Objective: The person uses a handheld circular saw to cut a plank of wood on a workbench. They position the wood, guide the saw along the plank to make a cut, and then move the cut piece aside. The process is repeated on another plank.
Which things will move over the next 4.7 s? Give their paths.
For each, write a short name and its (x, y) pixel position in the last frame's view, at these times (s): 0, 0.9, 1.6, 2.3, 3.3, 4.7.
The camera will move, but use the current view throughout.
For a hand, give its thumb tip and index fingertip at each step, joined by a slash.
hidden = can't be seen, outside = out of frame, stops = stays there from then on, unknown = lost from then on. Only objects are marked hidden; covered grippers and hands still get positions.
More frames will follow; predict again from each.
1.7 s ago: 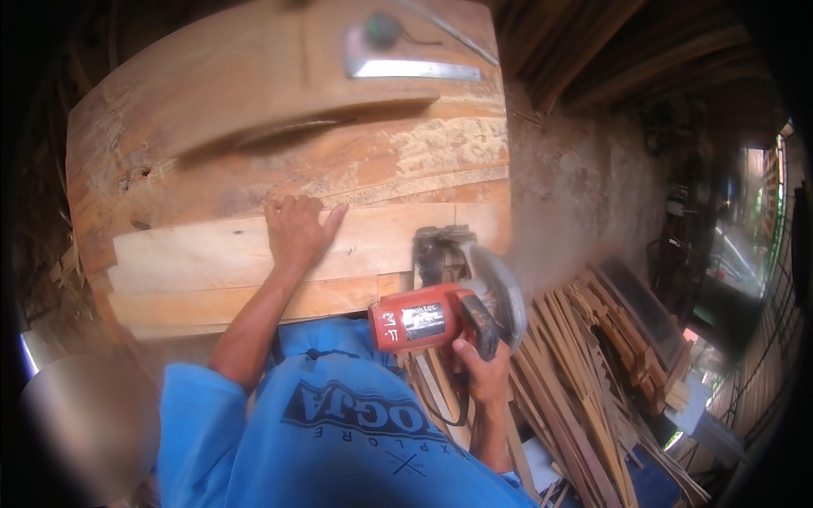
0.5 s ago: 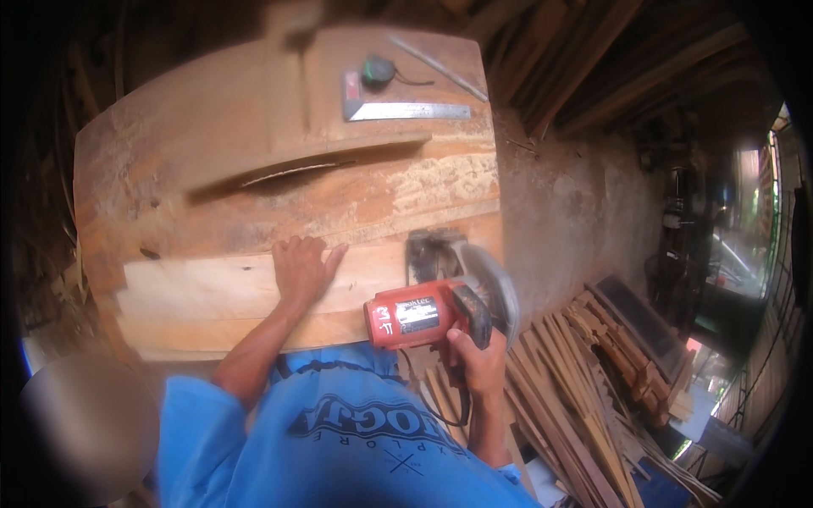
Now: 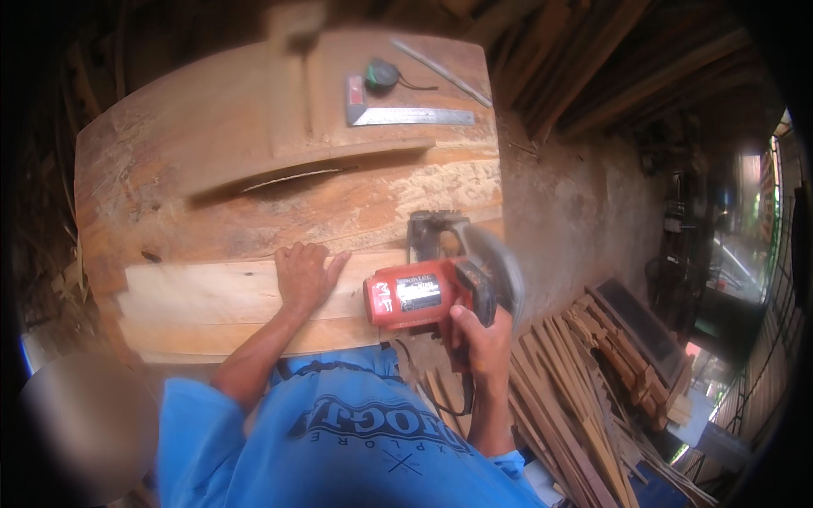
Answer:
red handheld circular saw: (447, 282) (454, 350) (454, 312) (456, 277) (459, 343) (472, 340)
right hand: (456, 308)/(456, 312) (456, 375)/(458, 373) (461, 339)/(461, 347) (468, 291)/(463, 284) (464, 368)/(465, 376) (481, 365)/(481, 355)

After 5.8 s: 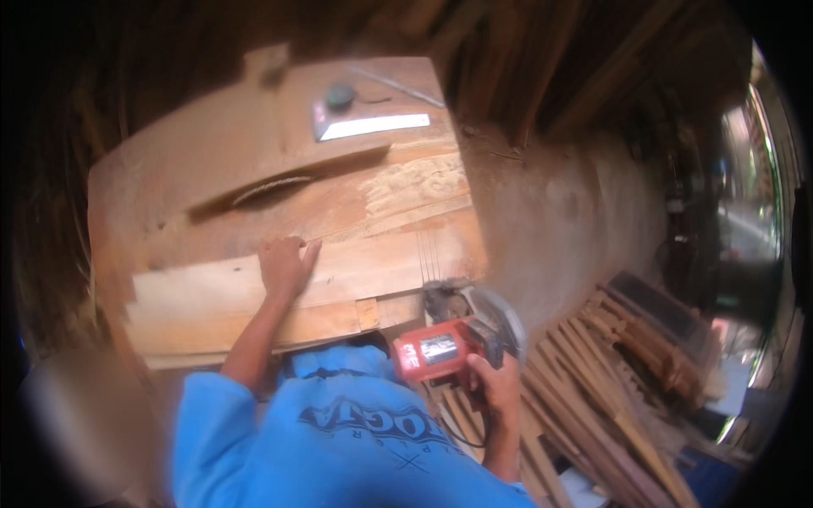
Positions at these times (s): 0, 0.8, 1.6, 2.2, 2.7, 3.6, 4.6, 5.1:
red handheld circular saw: (462, 339) (471, 371) (463, 361) (448, 368) (438, 378) (444, 377) (443, 370) (444, 369)
wide pale wooden plank: (300, 278) (329, 269) (329, 269) (294, 269) (287, 273) (180, 284) (284, 289) (284, 289)
narrow tan wooden plank: (252, 331) (252, 331) (252, 331) (252, 331) (252, 331) (252, 331) (247, 345) (247, 348)
left hand: (317, 245)/(300, 244) (437, 264)/(443, 232) (318, 256)/(295, 222) (336, 263)/(307, 235) (345, 259)/(310, 237) (75, 301)/(94, 272) (216, 314)/(219, 331) (289, 354)/(258, 325)
right hand: (471, 359)/(469, 351) (475, 370)/(472, 374) (463, 352)/(461, 361) (441, 360)/(442, 367) (430, 369)/(430, 378) (433, 368)/(435, 372) stops

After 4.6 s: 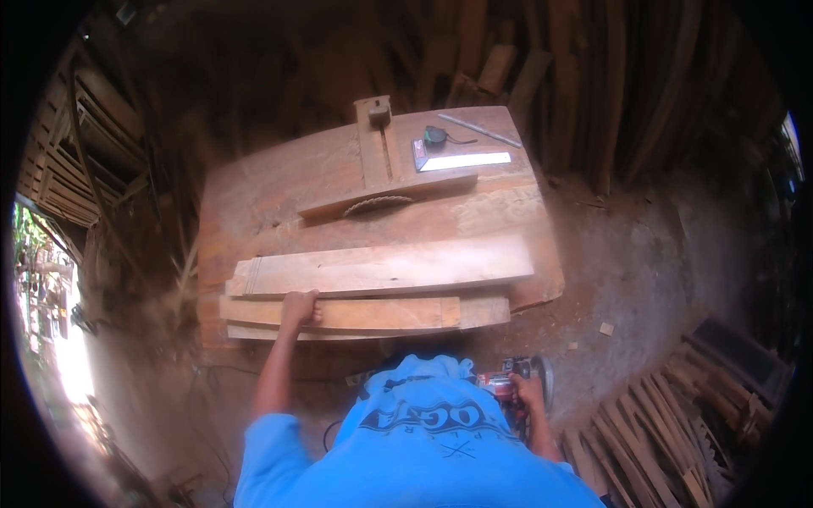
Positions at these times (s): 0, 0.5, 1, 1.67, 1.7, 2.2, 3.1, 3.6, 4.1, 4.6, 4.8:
narrow tan wooden plank: (338, 314) (338, 314) (360, 308) (342, 317) (347, 318) (383, 310) (394, 309) stops
left hand: (317, 286)/(314, 303) (374, 332)/(353, 297) (365, 325)/(354, 288) (237, 322)/(252, 300) (245, 325)/(260, 304) (322, 323)/(335, 328) (401, 270)/(380, 241) (410, 293)/(398, 252) (475, 319)/(475, 285) (471, 318)/(473, 289) (467, 319)/(469, 290)

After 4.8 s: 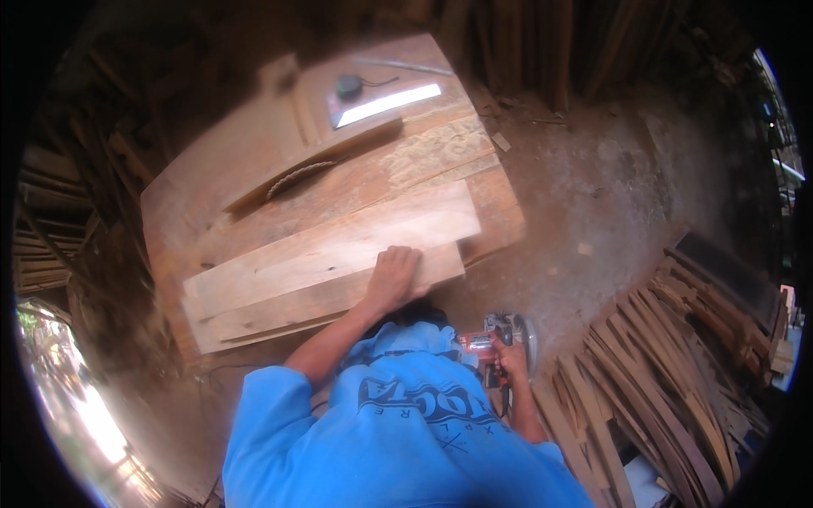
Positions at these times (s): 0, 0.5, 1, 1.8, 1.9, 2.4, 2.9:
red handheld circular saw: (499, 343) (500, 342) (499, 342) (501, 340) (500, 341) (502, 342) (512, 330)
left hand: (425, 287)/(419, 255) (424, 289)/(418, 255) (425, 288)/(419, 257) (428, 290)/(419, 255) (428, 290)/(419, 255) (348, 322)/(338, 267) (333, 319)/(320, 266)
right hand: (493, 341)/(496, 346) (492, 339)/(496, 345) (491, 340)/(495, 344) (492, 339)/(495, 343) (491, 339)/(494, 344) (494, 339)/(498, 344) (515, 328)/(515, 338)

